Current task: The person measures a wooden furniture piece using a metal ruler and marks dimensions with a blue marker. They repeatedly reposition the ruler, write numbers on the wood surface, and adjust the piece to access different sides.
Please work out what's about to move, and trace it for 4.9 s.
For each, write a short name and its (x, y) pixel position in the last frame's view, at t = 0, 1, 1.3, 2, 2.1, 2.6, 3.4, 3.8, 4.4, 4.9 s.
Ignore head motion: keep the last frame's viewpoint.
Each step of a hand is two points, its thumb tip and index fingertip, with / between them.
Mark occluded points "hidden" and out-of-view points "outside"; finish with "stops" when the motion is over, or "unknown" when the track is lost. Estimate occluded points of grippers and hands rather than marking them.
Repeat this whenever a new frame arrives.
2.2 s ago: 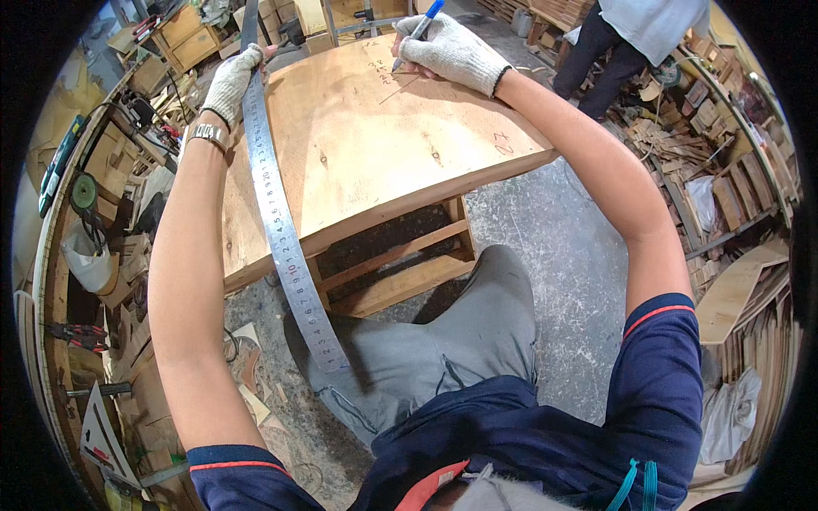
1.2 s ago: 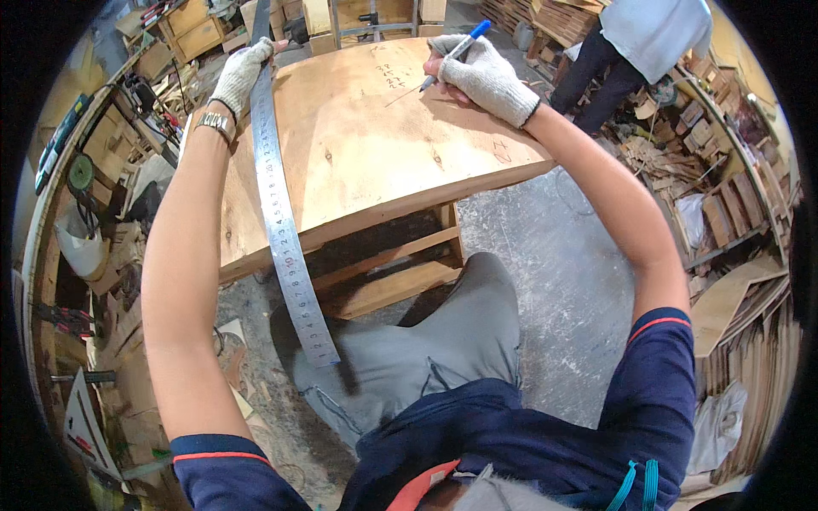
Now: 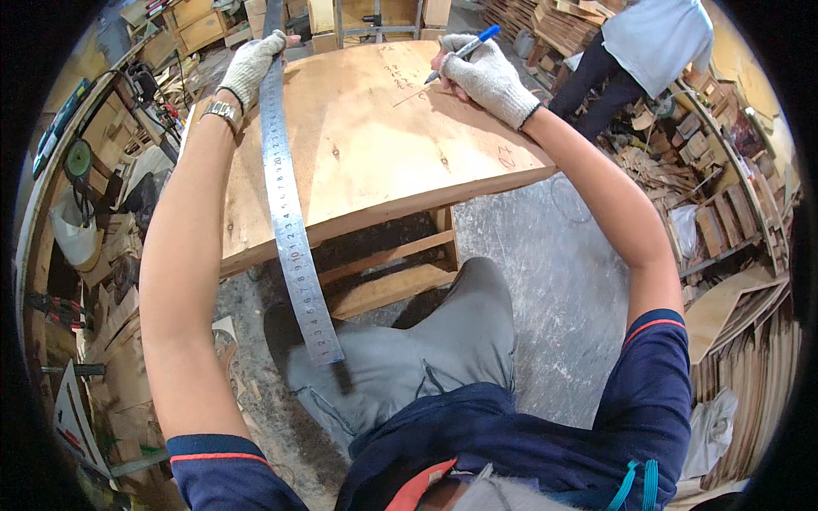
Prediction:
long steel ruler: (277, 170) (267, 169) (267, 167) (265, 168) stops
blue-capped marker: (461, 52) (410, 35) (414, 36) (411, 41) (412, 41) (409, 45) (422, 52) (417, 56) stops
right hand: (432, 61)/(438, 72) (395, 44)/(403, 53) (395, 42)/(402, 52) (393, 49)/(402, 60) (394, 48)/(403, 60) (389, 52)/(400, 64) (395, 69)/(419, 78) (393, 71)/(413, 81) stops

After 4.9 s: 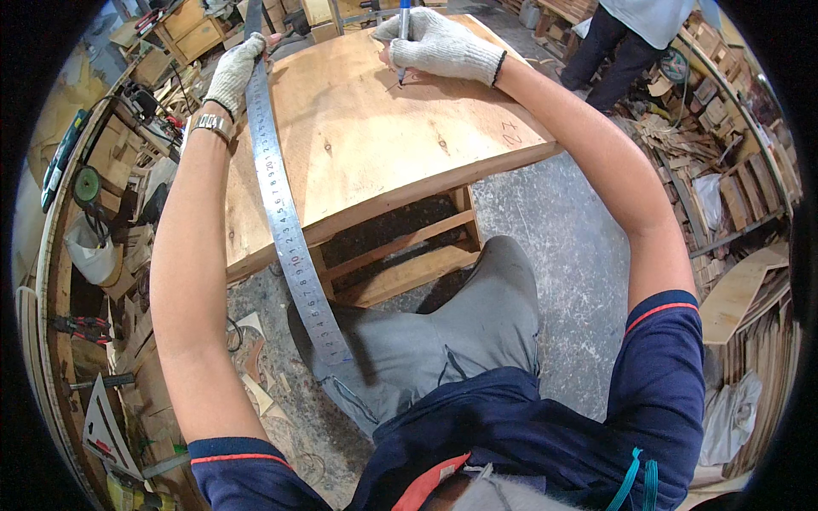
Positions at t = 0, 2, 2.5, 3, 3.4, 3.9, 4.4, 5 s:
long steel ruler: (268, 164) (304, 153) (284, 159) (272, 151) (262, 142) (291, 131) (267, 113) (264, 202)
blue-capped marker: (404, 34) hidden hidden hidden (445, 325) (431, 339) (416, 333) (412, 245)
left hand: (262, 37)/(276, 45) (270, 29)/(288, 30) (269, 33)/(280, 40) (261, 27)/(266, 36) (259, 1)/(261, 17) outside/(246, 1) outside (160, 116)/(199, 119)

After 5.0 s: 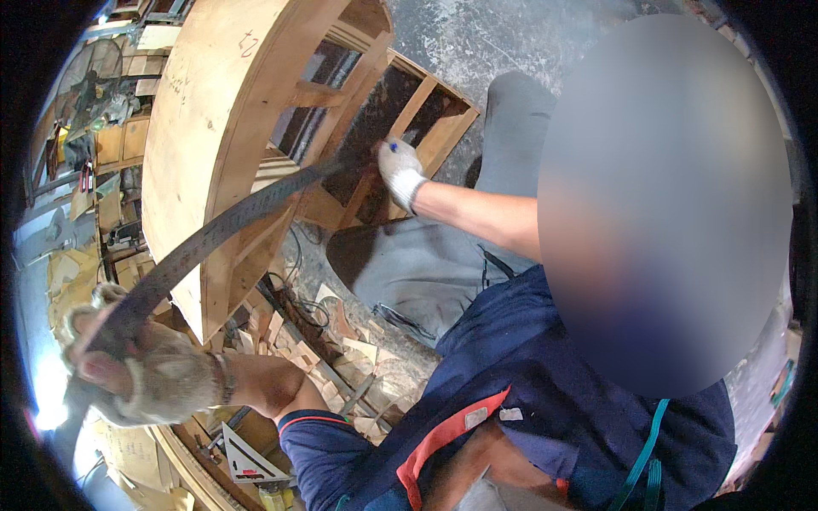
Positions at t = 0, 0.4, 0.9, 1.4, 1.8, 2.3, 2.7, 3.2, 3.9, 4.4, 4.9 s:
long steel ruler: (192, 252) (257, 222) (295, 178) (276, 190) (294, 182) (282, 177) (275, 180) (275, 177) (275, 183) (297, 195) (282, 184)
blue-capped marker: (392, 147) (365, 131) (364, 107) (364, 123) stops
left hand: (73, 354)/(90, 310) (162, 346)/(178, 307) (283, 261)/(266, 212) (271, 214)/(229, 225) (313, 169)/(252, 165) (273, 170)/(229, 160) (261, 164)/(216, 172) (256, 166)/(216, 168) (246, 185)/(215, 178) (284, 196)/(248, 190) (266, 178)/(229, 177)
right hand: (376, 145)/(379, 153) (360, 115)/(362, 113) (355, 97)/(351, 97) (343, 107)/(341, 108) (337, 107)/(336, 112) stops

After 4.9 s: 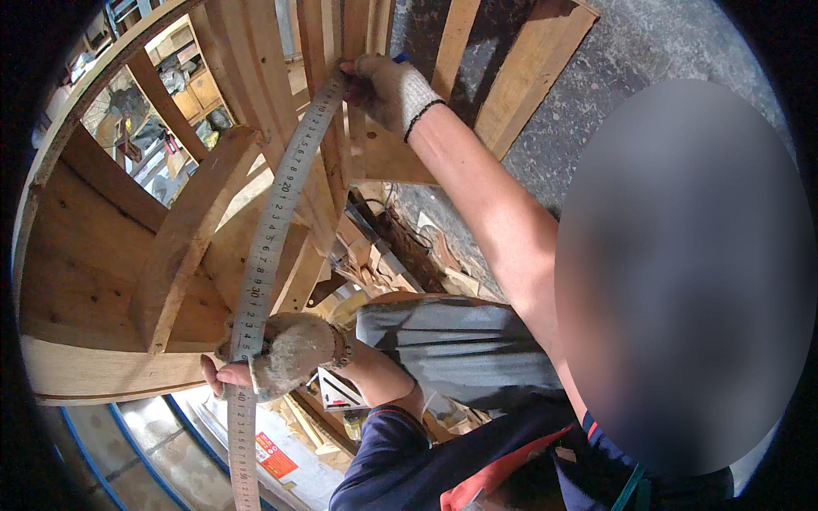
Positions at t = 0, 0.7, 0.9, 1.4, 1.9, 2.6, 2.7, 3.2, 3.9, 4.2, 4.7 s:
long steel ruler: (254, 295) (254, 284) (254, 275) (243, 277) (232, 272) (222, 271) (222, 284) (245, 273) hidden hidden hidden
blue-capped marker: (399, 59) (404, 53) (406, 47) (372, 67) (365, 79) (367, 82) (362, 91) (418, 69) hidden hidden hidden
left hand: (216, 371)/(198, 354) (214, 360)/(201, 337) (215, 339)/(206, 337) (217, 358)/(227, 324) (199, 350)/(214, 329) (182, 346)/(205, 323) (191, 335)/(208, 328) (178, 331)/(184, 312) unknown
right hand: (348, 59)/(343, 63) (351, 55)/(345, 61) (347, 55)/(344, 60) (342, 68)/(337, 72) (337, 83)/(327, 77) (340, 80)/(332, 70) (338, 83)/(332, 78) (412, 54)/(418, 51) unknown

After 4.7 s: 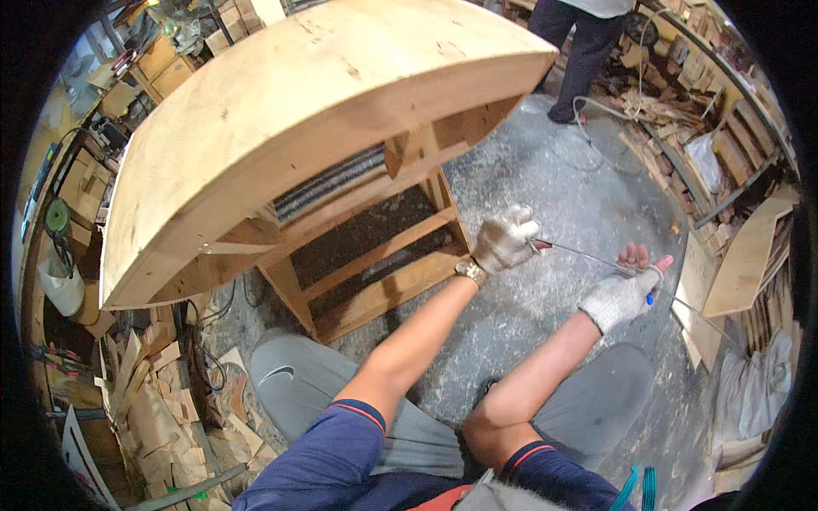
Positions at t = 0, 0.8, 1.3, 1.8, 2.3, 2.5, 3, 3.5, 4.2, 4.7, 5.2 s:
long steel ruler: (594, 259) (731, 176) (738, 207) (738, 215) (739, 225) (734, 214) (732, 204) (730, 200) (732, 201) (728, 193) (728, 199)
blue-capped marker: (649, 298) outside outside outside outside outside outside outside outside outside outside
left hand: (548, 249)/(531, 234) (603, 207)/(580, 214) (617, 235)/(599, 245) (621, 242)/(600, 252) (627, 250)/(607, 261) (627, 248)/(606, 260) stops
right hand: (668, 262)/(656, 259) outside outside outside/(352, 5) (329, 3)/(353, 11) outside/(352, 10) outside/(380, 0) outside outside outside outside/(348, 2)

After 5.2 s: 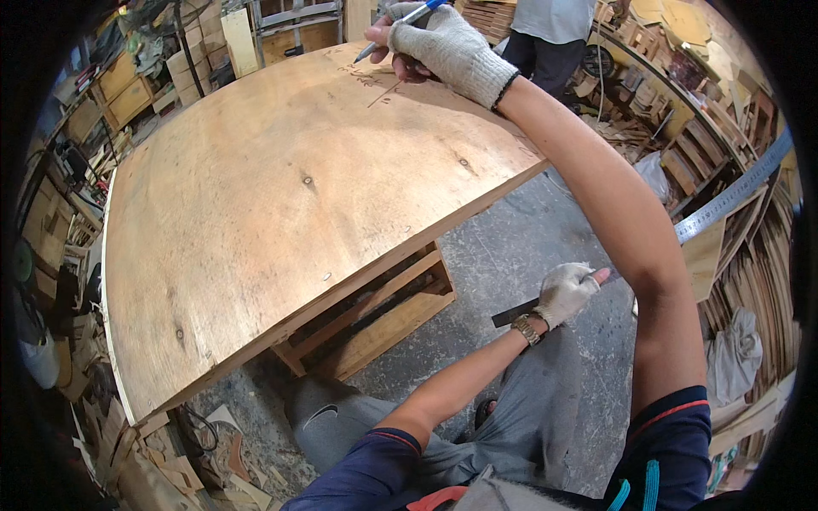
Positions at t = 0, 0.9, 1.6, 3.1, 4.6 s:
long steel ruler: (688, 229) (691, 227) (687, 212) (689, 216) (445, 241)
blue-capped marker: (400, 27) (412, 25) (378, 29) (400, 18) (439, 307)
left hand: (605, 272)/(587, 290) (605, 271)/(586, 287) (602, 268)/(583, 287) (606, 269)/(588, 285) (489, 206)/(476, 212)
right hand: (374, 34)/(389, 49) (380, 35)/(386, 49) (346, 39)/(357, 57) (372, 25)/(378, 37) (439, 283)/(438, 277)

